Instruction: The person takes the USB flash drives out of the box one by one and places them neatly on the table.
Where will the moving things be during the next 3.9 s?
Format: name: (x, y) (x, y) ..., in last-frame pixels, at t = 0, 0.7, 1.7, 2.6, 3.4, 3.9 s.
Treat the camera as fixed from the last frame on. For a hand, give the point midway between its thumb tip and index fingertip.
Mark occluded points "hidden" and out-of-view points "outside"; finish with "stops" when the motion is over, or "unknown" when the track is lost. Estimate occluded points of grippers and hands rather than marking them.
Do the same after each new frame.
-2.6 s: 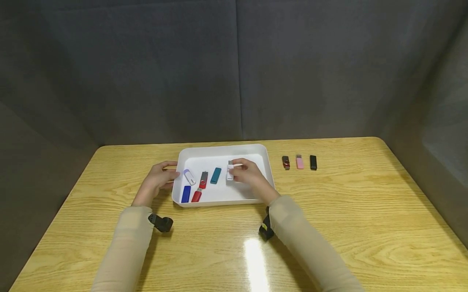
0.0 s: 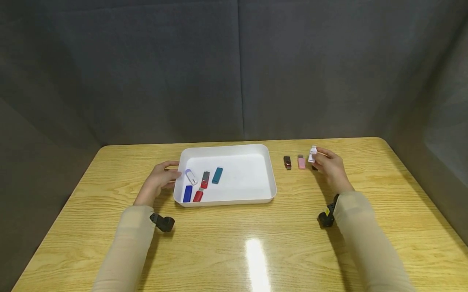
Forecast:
white USB flash drive: (312, 154) (325, 158) (328, 161) stops
right hand: (311, 151) (321, 155) (325, 160) (326, 160) (324, 152) unknown

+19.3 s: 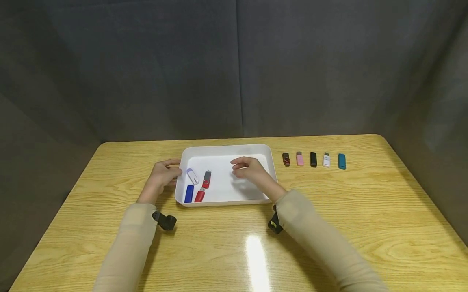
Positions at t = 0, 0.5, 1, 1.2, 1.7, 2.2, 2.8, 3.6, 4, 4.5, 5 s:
red and silver swivel USB flash drive: (207, 179) (207, 179) (207, 179) (207, 179) (207, 180) (208, 180) (211, 181) (213, 179) (218, 171) (224, 169) (237, 164)
right hand: (234, 167) (222, 170) (217, 172) (213, 174) (210, 176) (210, 177) (211, 179) (216, 173) (221, 165) (228, 163) (241, 158)

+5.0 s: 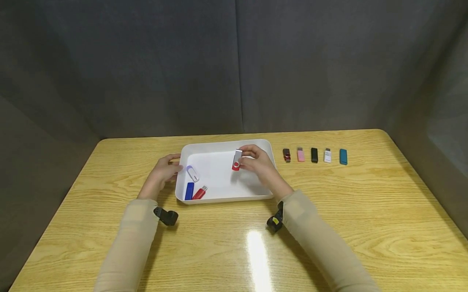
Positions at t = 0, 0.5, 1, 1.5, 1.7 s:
red and silver swivel USB flash drive: (237, 161) (251, 157) (265, 154) (280, 153) hidden
right hand: (240, 154) (253, 149) (266, 147) (281, 146) unknown

